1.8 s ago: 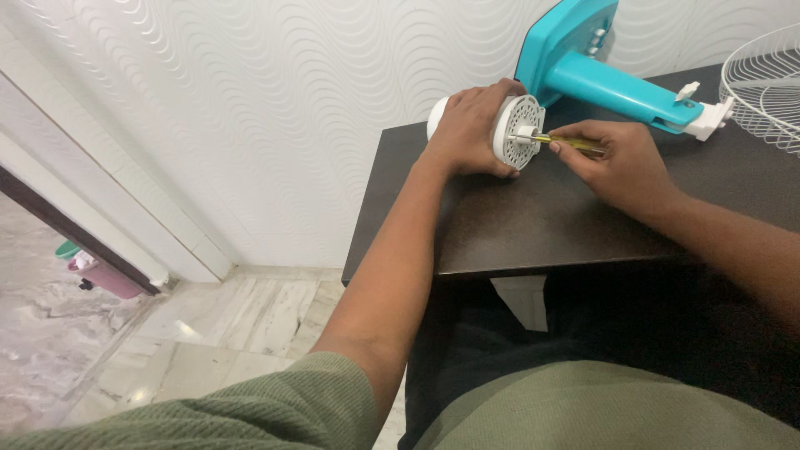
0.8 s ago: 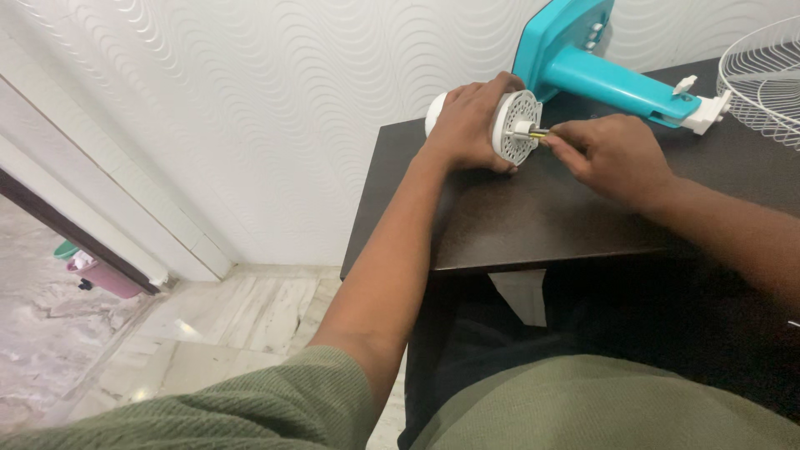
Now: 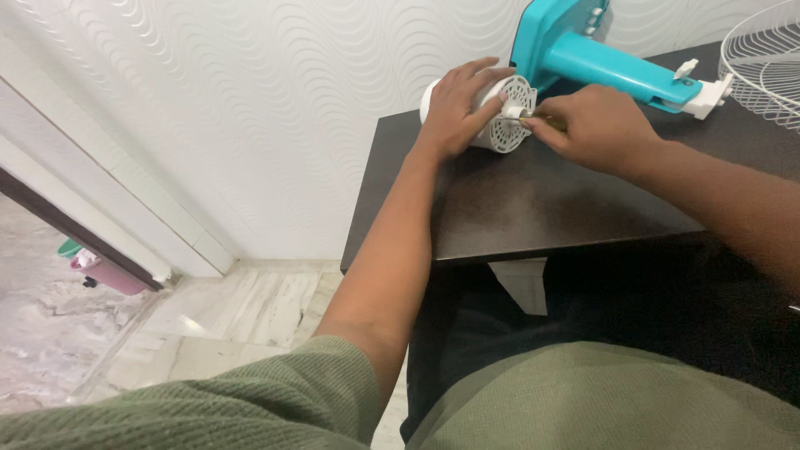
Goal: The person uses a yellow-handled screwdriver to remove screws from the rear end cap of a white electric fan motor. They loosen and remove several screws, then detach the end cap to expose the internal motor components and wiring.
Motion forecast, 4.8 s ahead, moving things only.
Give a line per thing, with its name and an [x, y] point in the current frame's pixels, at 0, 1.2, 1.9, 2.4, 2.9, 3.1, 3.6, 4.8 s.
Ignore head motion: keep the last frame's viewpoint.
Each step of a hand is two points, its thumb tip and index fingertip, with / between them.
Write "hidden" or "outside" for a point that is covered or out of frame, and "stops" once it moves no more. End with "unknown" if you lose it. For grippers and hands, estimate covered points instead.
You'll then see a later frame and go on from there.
left hand: [504, 102]/[509, 70] [495, 105]/[466, 77] stops
right hand: [528, 128]/[545, 124] [526, 134]/[530, 125] [521, 143]/[525, 114] [530, 130]/[538, 127] [524, 141]/[529, 126] [521, 139]/[526, 118] [528, 131]/[528, 121] [527, 138]/[529, 122]

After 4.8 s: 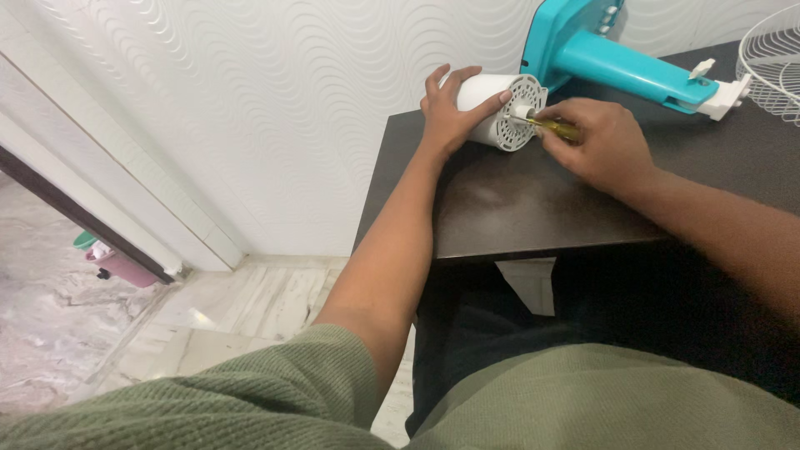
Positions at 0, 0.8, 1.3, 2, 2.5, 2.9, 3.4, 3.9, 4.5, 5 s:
yellow-handled screwdriver: [551, 125] [576, 105] [566, 113] [562, 116] [565, 85] [547, 112] [534, 115] [536, 116] [533, 113] [532, 120]
left hand: [505, 101]/[476, 74] [506, 104]/[478, 75] [509, 105]/[480, 76] [509, 104]/[481, 75] [511, 105]/[485, 73] [496, 89]/[492, 75] stops
right hand: [538, 136]/[542, 119] [556, 103]/[568, 104] [563, 104]/[568, 102] [555, 119]/[563, 106] [577, 86]/[574, 76] [527, 138]/[548, 113] [527, 132]/[536, 112] [524, 131]/[538, 112] [527, 133]/[538, 116] [529, 135]/[537, 121]

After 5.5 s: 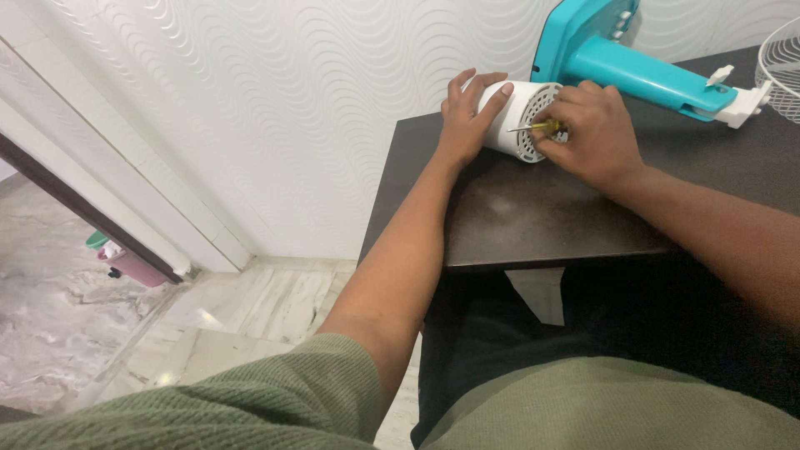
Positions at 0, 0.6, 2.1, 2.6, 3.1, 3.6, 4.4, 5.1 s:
yellow-handled screwdriver: [544, 126] [582, 111] hidden hidden outside [593, 138] [594, 92] [585, 119]
left hand: [507, 91]/[504, 79] [516, 90]/[508, 76] [626, 155]/[619, 140] [625, 154]/[617, 144] [576, 85]/[564, 59] [510, 86]/[489, 76] [523, 116]/[503, 76] [533, 108]/[506, 86]
right hand: [539, 141]/[545, 129] [558, 123]/[577, 115] unknown

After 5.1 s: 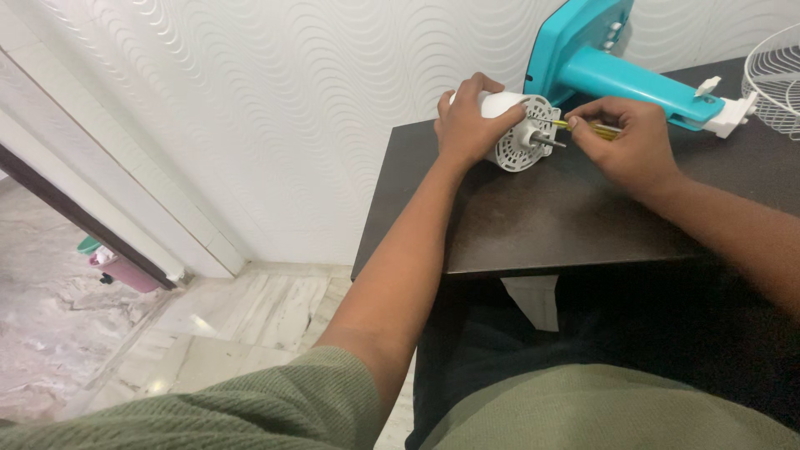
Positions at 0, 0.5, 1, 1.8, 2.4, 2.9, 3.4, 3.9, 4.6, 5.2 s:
white electric fan motor: [506, 129] [507, 129] [509, 128] [508, 129] [511, 131] [519, 135] [520, 136] [526, 131] [526, 131] [521, 139]
yellow-handled screwdriver: [575, 126] [587, 123] [578, 114] [570, 109] [581, 87] [563, 84] [573, 89] [599, 127] [612, 136] [603, 154]
left hand: [524, 116]/[498, 93] [527, 116]/[501, 97] [527, 115]/[501, 96] [526, 115]/[500, 96] [522, 115]/[503, 95] [525, 118]/[513, 97] [525, 120]/[515, 99] [460, 67]/[469, 62] [345, 179]/[349, 176] [520, 186]/[534, 97]
right hand: [573, 125]/[572, 118] [569, 133]/[565, 123] [560, 125]/[565, 108] [563, 115]/[572, 104] [563, 106]/[573, 89] [552, 44]/[576, 64] [561, 49]/[582, 70] [590, 81]/[606, 112] [597, 103]/[622, 125] [602, 103]/[611, 141]

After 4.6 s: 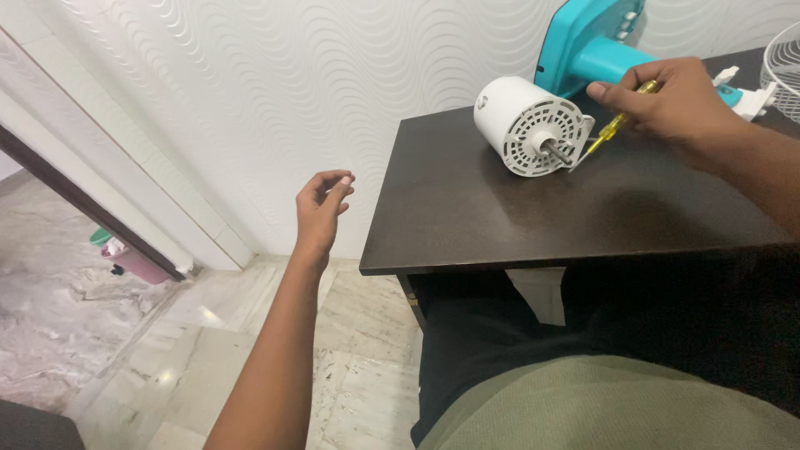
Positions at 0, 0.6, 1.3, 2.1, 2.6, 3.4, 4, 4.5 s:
white electric fan motor: [530, 126] [520, 135] [490, 124] [483, 121] [479, 124] stops
yellow-handled screwdriver: [611, 130] [603, 149] [567, 134] [557, 149] [547, 149] [543, 143] stops
left hand: [344, 178]/[348, 175] [518, 182]/[531, 92] [510, 138]/[496, 87] [494, 116]/[486, 89] [494, 134]/[472, 89] [497, 146]/[469, 88] [497, 142]/[471, 88] [496, 148]/[460, 87]
right hand: [595, 97]/[622, 119] [600, 97]/[611, 135] [568, 97]/[580, 122] [555, 157]/[569, 150] [555, 151]/[554, 145] [540, 145]/[538, 148] stops

